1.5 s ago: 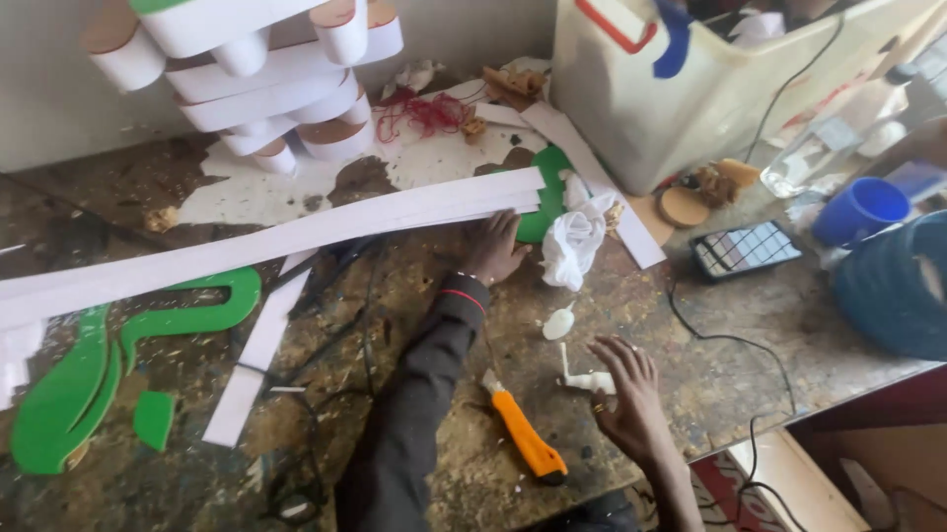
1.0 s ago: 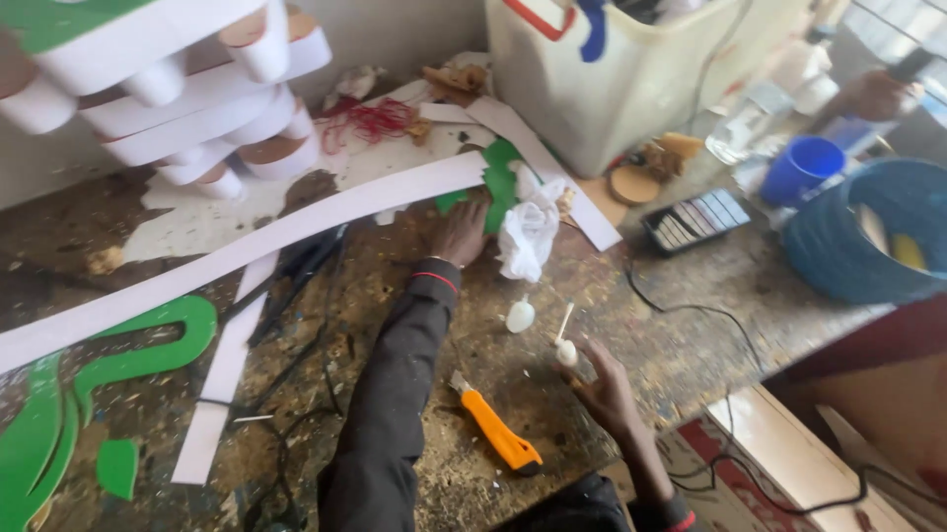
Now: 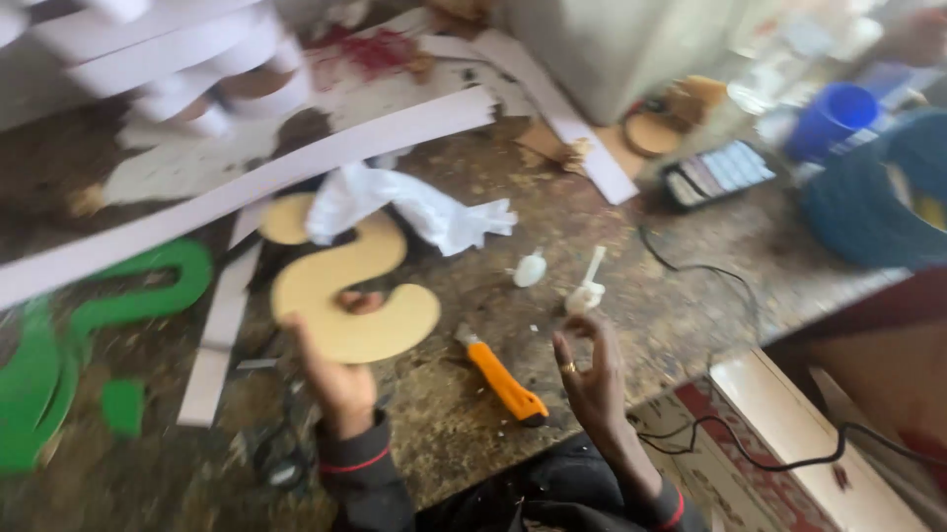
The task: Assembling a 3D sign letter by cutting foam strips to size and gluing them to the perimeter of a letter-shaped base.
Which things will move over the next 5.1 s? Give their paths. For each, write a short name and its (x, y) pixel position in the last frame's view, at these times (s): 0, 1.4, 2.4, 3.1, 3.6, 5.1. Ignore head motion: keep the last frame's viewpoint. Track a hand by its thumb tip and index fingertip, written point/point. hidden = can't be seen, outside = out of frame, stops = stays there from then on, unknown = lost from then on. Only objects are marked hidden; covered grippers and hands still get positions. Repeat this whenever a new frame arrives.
S-shaped acrylic letter with brown backing paper: (348, 269) (391, 334) (395, 340) (393, 339) (395, 340) (393, 352)
orange utility knife: (503, 378) (531, 420) stops
left hand: (292, 320)/(335, 292) (475, 383)/(435, 354) (467, 393)/(432, 356) (467, 394)/(432, 357) (469, 395)/(432, 363) (477, 412)/(434, 397)
right hand: (553, 340)/(571, 321) (500, 368)/(498, 383) (471, 377)/(487, 413) (477, 376)/(490, 408) (472, 381)/(487, 414) (506, 369)/(502, 388)

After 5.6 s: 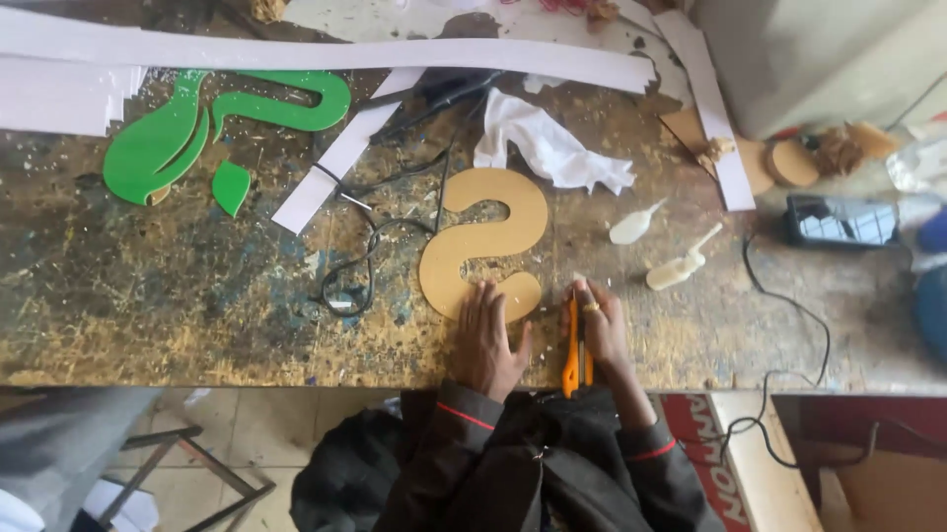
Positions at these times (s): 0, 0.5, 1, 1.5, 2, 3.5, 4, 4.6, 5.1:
S-shaped acrylic letter with brown backing paper: (482, 239) (485, 230) (505, 227) (507, 227) (512, 238) (507, 235) (513, 234) (515, 232) (503, 212)
orange utility knife: (574, 347) (586, 328) (596, 325) (600, 325) (607, 323) (584, 317) (588, 318) (592, 316) (569, 308)
left hand: (531, 322)/(507, 297) (529, 318)/(503, 282) (556, 285)/(533, 256) (540, 303)/(526, 273) (559, 314)/(539, 274) (553, 298)/(536, 262) (560, 299)/(542, 263) (564, 301)/(546, 263) (548, 288)/(526, 252)
right hand: (582, 282)/(567, 301) (595, 286)/(576, 307) (582, 271)/(581, 293) (579, 264)/(580, 275) (573, 264)/(579, 286) (576, 259)/(576, 287) (581, 260)/(578, 285) (585, 256)/(581, 283) (572, 248)/(566, 263)

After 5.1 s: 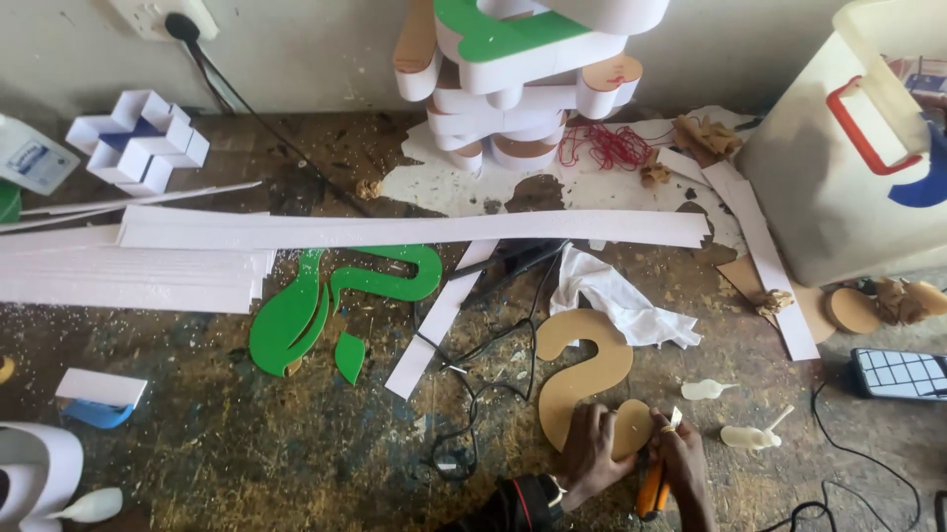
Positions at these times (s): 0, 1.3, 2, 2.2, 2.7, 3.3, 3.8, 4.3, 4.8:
S-shaped acrylic letter with brown backing paper: (586, 377) (623, 390) (593, 390) (597, 393) (625, 396) stops
orange utility knife: (656, 473) (689, 530) (660, 513) (662, 521) outside outside stops
left hand: (635, 455)/(612, 420) (641, 457)/(633, 434) (634, 439)/(621, 437) (629, 448)/(616, 438) (636, 451)/(635, 442) (648, 462)/(639, 447) stops
right hand: (652, 411)/(648, 425) (680, 465)/(668, 486) (646, 463)/(637, 475) (639, 463)/(632, 475) (661, 463)/(651, 480) (686, 483)/(686, 507) (677, 489)/(676, 509) (678, 483)/(679, 507) (683, 480)/(678, 501)

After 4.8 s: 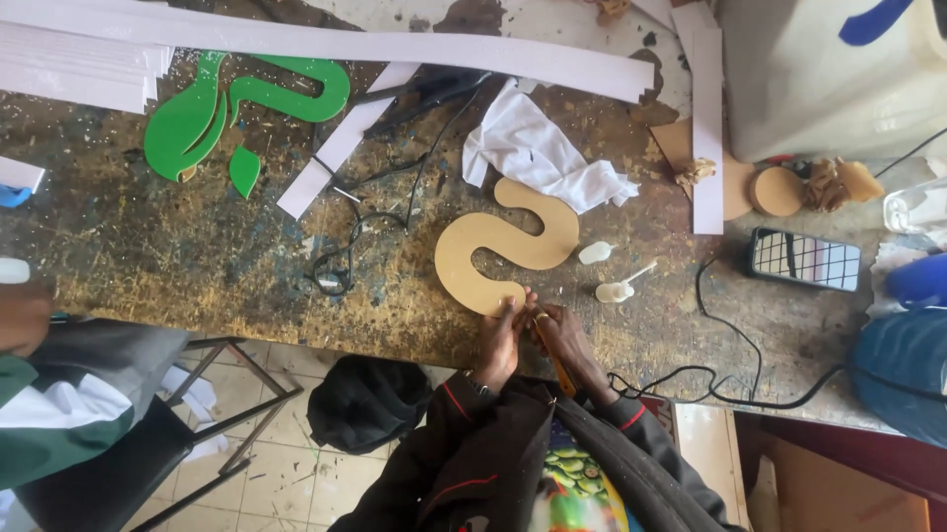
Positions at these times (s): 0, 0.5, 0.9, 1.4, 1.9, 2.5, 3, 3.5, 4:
S-shaped acrylic letter with brown backing paper: (506, 241) (503, 240) (504, 239) (503, 241) (505, 247) (515, 242) (515, 246) (521, 257) (504, 282)
orange utility knife: (558, 362) (558, 367) (558, 366) (556, 368) (565, 372) (614, 349) (659, 327) (676, 319) (676, 319)
left hand: (515, 298)/(519, 292) (513, 296)/(515, 289) (513, 295)/(517, 288) (512, 296)/(514, 289) (517, 298)/(519, 292) (536, 322)/(529, 347) (535, 305)/(527, 313) (538, 301)/(536, 317) (547, 310)/(543, 327)
right hand: (537, 313)/(528, 331) (534, 313)/(526, 330) (531, 310)/(527, 331) (528, 314)/(524, 332) (522, 311)/(526, 332) (551, 332)/(560, 335) (666, 293)/(728, 291) (551, 320)/(556, 310) (563, 299)/(553, 313)

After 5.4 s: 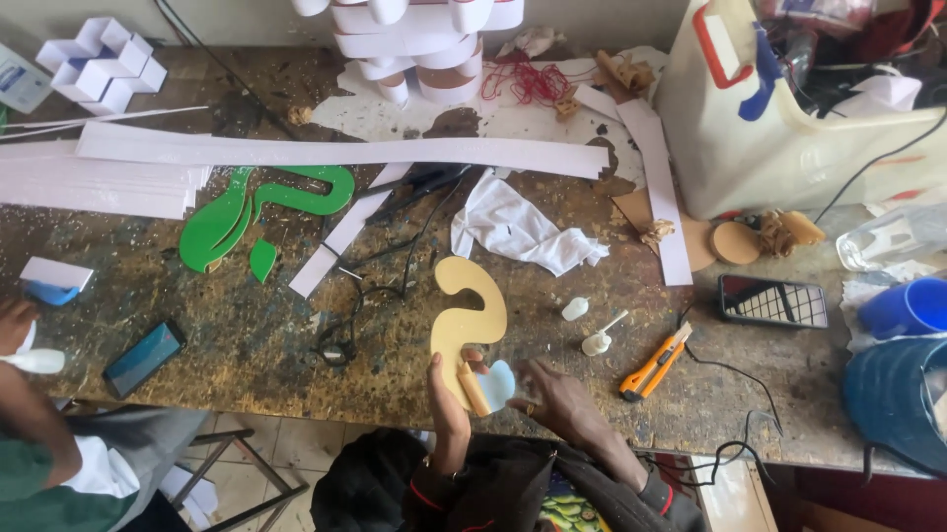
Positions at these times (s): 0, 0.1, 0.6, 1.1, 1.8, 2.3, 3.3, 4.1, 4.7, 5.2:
S-shaped acrylic letter with brown backing paper: (469, 327) (477, 328) (491, 341) (497, 334) (501, 341) (513, 353) (503, 337) (490, 338) (504, 362) (506, 352)
left hand: (437, 355)/(470, 352) (444, 350)/(480, 350) (442, 350)/(483, 337) (443, 356)/(474, 346) (455, 353)/(482, 337) (469, 352)/(501, 344) (471, 345)/(491, 338) (453, 346)/(478, 346) (445, 358)/(462, 350) (441, 372)/(454, 364)
right hand: (509, 404)/(510, 375) (508, 411)/(489, 366) (491, 404)/(483, 394) (499, 364)/(486, 358) (484, 411)/(478, 385) (512, 359)/(513, 360) (487, 384)/(488, 372) (487, 392)/(505, 341) (462, 347)/(477, 361) (499, 312)/(489, 329)

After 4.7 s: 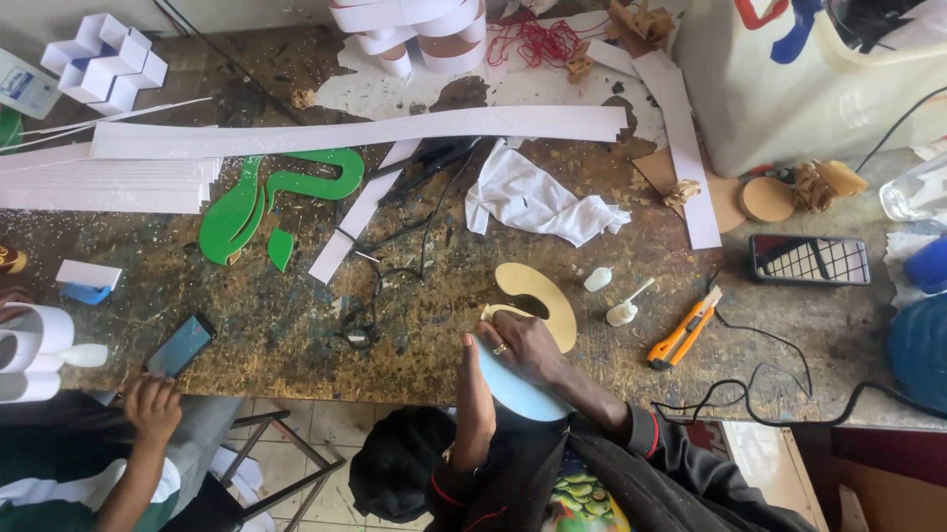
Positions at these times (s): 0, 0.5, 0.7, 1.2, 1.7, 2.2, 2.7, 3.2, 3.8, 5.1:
S-shaped acrylic letter with brown backing paper: (525, 340) (527, 330) (528, 333) (468, 320) (493, 316) (488, 335) (470, 340) (463, 336) (458, 331) (460, 320)
left hand: (466, 338)/(483, 329) (462, 352)/(475, 343) (454, 351)/(509, 349) (403, 356)/(445, 337) (445, 351)/(482, 357) (429, 343)/(464, 335) (390, 328)/(449, 336) (403, 326)/(466, 321) (442, 318)/(478, 338) (495, 330)/(472, 313)
right hand: (482, 327)/(498, 340) (518, 289)/(508, 307) (536, 284)/(516, 290) (552, 288)/(541, 296) (496, 333)/(519, 328) (511, 343)/(506, 342) (521, 344)/(514, 350) (500, 344)/(495, 353) (550, 330)/(538, 337) (512, 358)/(519, 381)

